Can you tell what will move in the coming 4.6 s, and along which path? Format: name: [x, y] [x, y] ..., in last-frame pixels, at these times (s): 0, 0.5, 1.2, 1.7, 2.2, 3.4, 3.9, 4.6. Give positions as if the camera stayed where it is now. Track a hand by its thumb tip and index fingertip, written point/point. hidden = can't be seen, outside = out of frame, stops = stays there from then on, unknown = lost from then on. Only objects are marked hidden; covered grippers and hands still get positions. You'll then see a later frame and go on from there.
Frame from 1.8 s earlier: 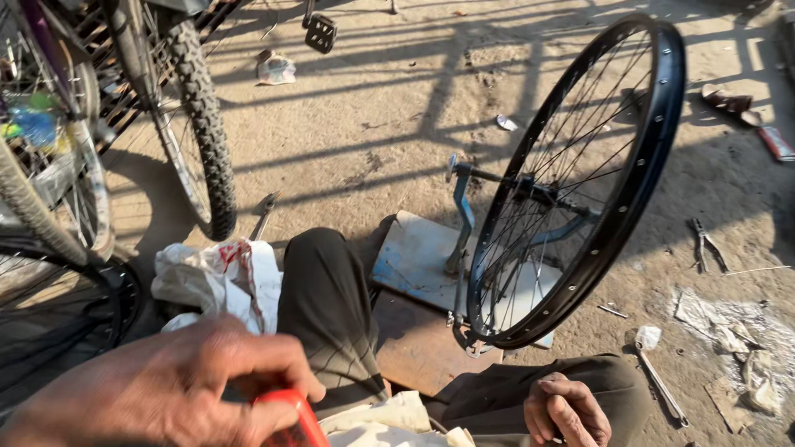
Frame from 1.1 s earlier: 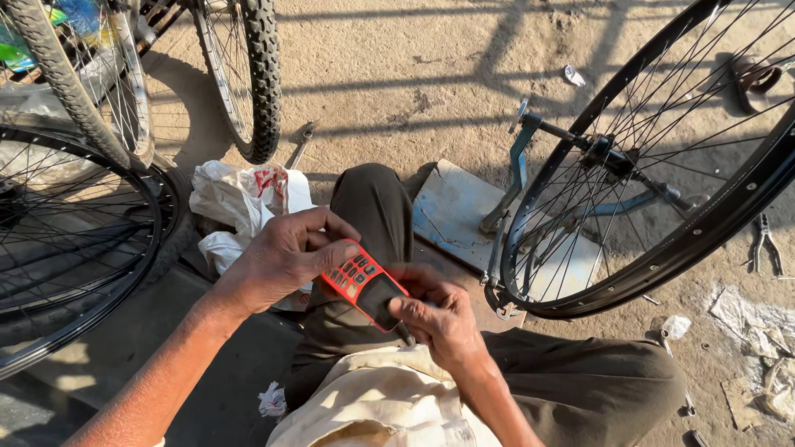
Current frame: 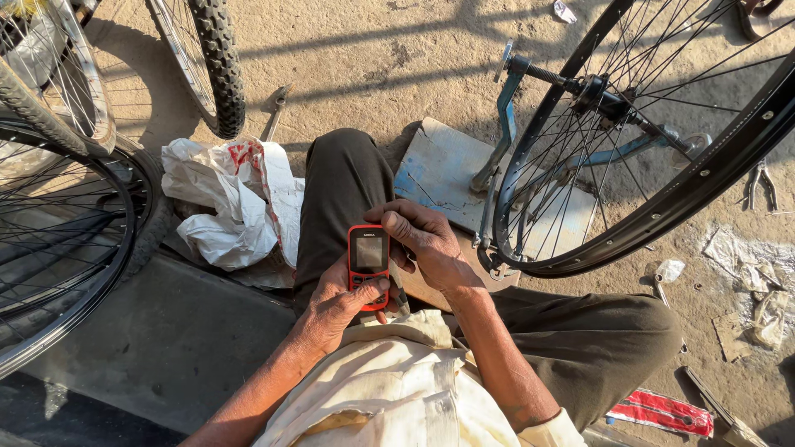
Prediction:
red keypad mobile phone: [368, 266] [371, 262] hidden hidden hidden [318, 235] stops
black spoked bicycle wheel without tire: [627, 112] [627, 112] [627, 112] [627, 112] [627, 112] [620, 108] [621, 127] [629, 110]
left hand: [383, 279]/[386, 265] [393, 279]/[390, 258] [311, 385]/[374, 347] [364, 399]/[378, 372] [408, 350]/[418, 342] [488, 148]/[479, 168] [490, 139]/[480, 162] [485, 139]/[478, 163]
right hand: [390, 217]/[371, 220] [392, 223]/[379, 222] [423, 268]/[418, 264] [444, 282]/[438, 271] [448, 272]/[445, 265] [597, 125]/[606, 123] [490, 213]/[493, 208] [509, 218]/[513, 207]

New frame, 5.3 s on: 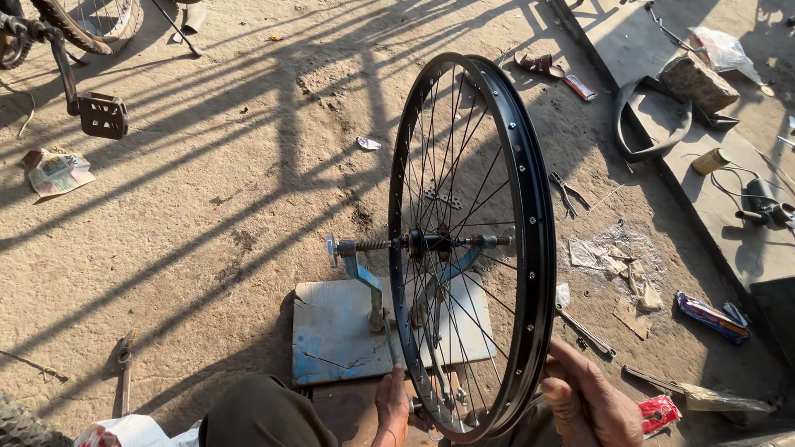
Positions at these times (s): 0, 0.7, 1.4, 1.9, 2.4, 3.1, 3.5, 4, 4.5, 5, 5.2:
black spoked bicycle wheel without tire: [462, 246] [482, 264] [477, 275] [473, 277] [450, 279] [466, 279] [468, 278] [468, 278] [469, 279] [449, 282] [442, 285]
left hand: [396, 357]/[407, 380] [390, 357]/[395, 385] [383, 357]/[391, 380] [379, 358]/[389, 380] [376, 361]/[381, 360] [373, 360]/[375, 355] stops
right hand: [549, 378]/[555, 343] outside outside outside [486, 406]/[481, 409] outside outside outside outside [464, 442]/[468, 405] [506, 413]/[508, 387]

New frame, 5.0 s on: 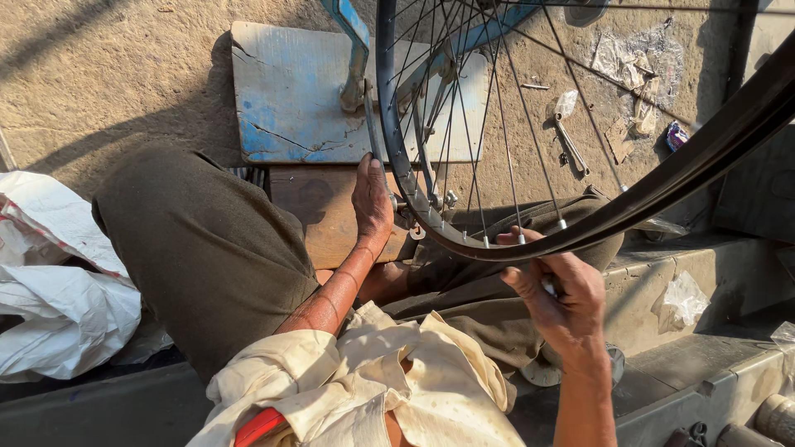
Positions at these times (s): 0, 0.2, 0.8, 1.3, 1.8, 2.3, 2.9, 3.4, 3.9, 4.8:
left hand: [374, 163]/[372, 154] [375, 163]/[370, 152] [373, 159]/[371, 148] [374, 158]/[371, 148] [374, 159]/[372, 149] [374, 162]/[371, 151] [373, 158]/[370, 149] [374, 156]/[370, 147] [373, 156]/[369, 146] [377, 150]/[355, 142]
right hand: [503, 272]/[518, 236] [598, 265]/[606, 234] [434, 271]/[435, 248] [430, 271]/[431, 249] [439, 263]/[444, 244] [511, 269]/[533, 224] [442, 262]/[443, 239] [441, 259]/[443, 240] [442, 252]/[450, 227] [449, 250]/[451, 231]

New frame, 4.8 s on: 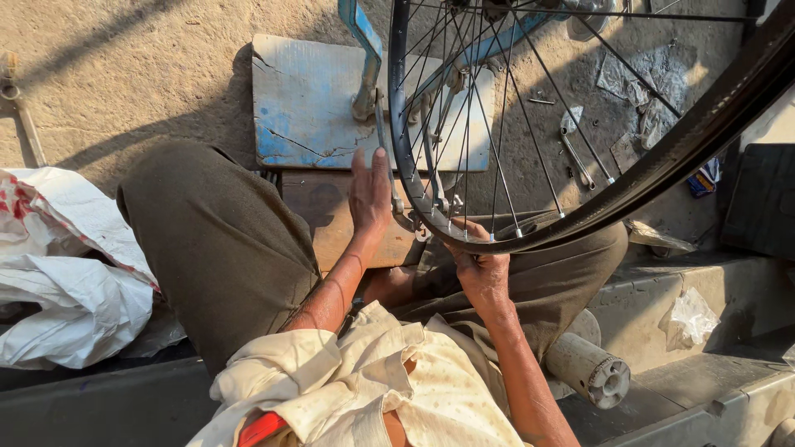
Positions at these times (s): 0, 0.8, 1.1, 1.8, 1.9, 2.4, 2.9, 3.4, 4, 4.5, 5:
black spoked bicycle wheel without tire: [532, 68] [534, 93] [537, 94] [527, 85] [526, 83] [537, 92] stops
small round metal spoke wrench: hidden [488, 230] [481, 216] [457, 195] [457, 195] [459, 189] [459, 180] [453, 178] [447, 194] [443, 200] [445, 205]
left hand: [382, 142]/[361, 137] [486, 187]/[461, 178] [488, 185]/[459, 184] [478, 175]/[453, 172] [478, 174]/[454, 170] [461, 149]/[445, 171] [444, 146]/[443, 167] [442, 163]/[442, 161] [435, 184]/[448, 179] [444, 193]/[448, 186] [443, 199]/[444, 196]
right hand: [449, 242]/[452, 223] [494, 236]/[500, 216] [488, 218]/[489, 200] [475, 195]/[470, 185] [476, 195]/[471, 185] [479, 193]/[475, 177] [480, 184]/[476, 173] [464, 187]/[470, 166] [451, 202]/[454, 190] stops

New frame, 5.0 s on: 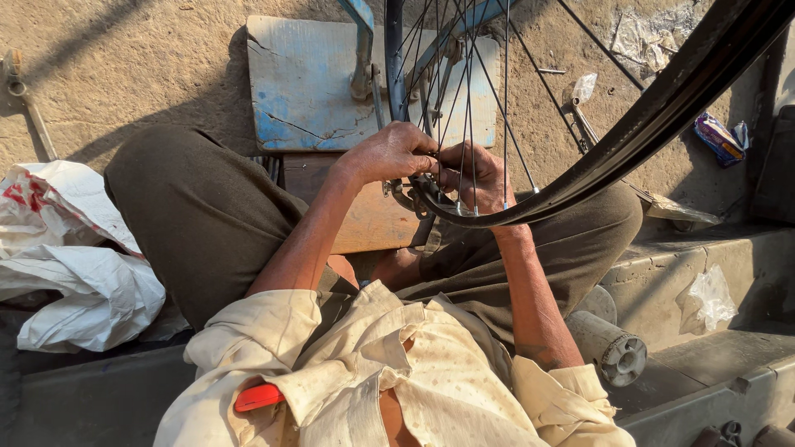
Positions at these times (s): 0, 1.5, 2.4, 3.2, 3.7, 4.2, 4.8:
left hand: [432, 168]/[433, 166] [442, 145]/[438, 149] [444, 153]/[445, 148] [438, 170]/[442, 165] [449, 178]/[441, 157] [458, 179]/[445, 162] [449, 164]/[440, 163]
right hand: [437, 173]/[438, 162] [458, 158]/[455, 144] [445, 168]/[448, 146] [444, 181]/[443, 163] [460, 186]/[463, 165] [462, 187]/[448, 175] [459, 180]/[444, 180]

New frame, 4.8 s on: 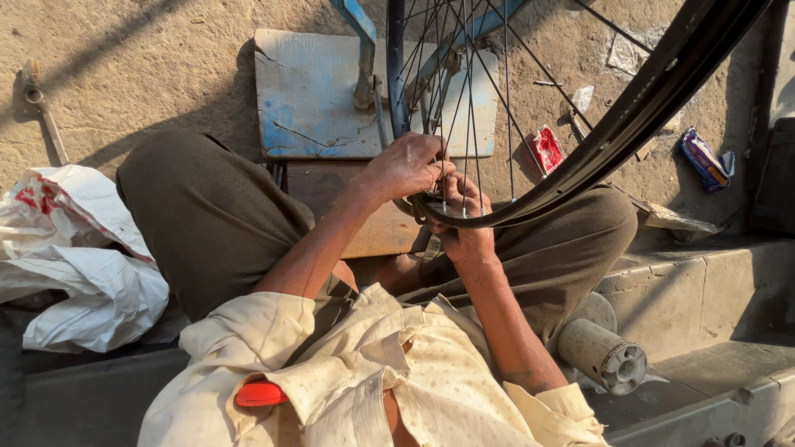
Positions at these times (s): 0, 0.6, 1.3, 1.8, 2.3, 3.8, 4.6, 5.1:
small round metal spoke wrench: [437, 184] [457, 191] [481, 191] [474, 179] [448, 169] [442, 169] [442, 181] [437, 186]
left hand: [445, 165]/[437, 164] [461, 129]/[434, 100] [487, 146]/[452, 110] [460, 145]/[432, 101] [469, 149]/[442, 117] [454, 177]/[447, 169] [462, 166]/[449, 165] [460, 180]/[448, 176]
right hand: [454, 180]/[440, 179] [464, 196]/[463, 179] [486, 172]/[488, 152] [475, 177]/[478, 161] [451, 167]/[453, 153] [459, 188]/[458, 172] [464, 174]/[448, 167] [460, 185]/[457, 164]

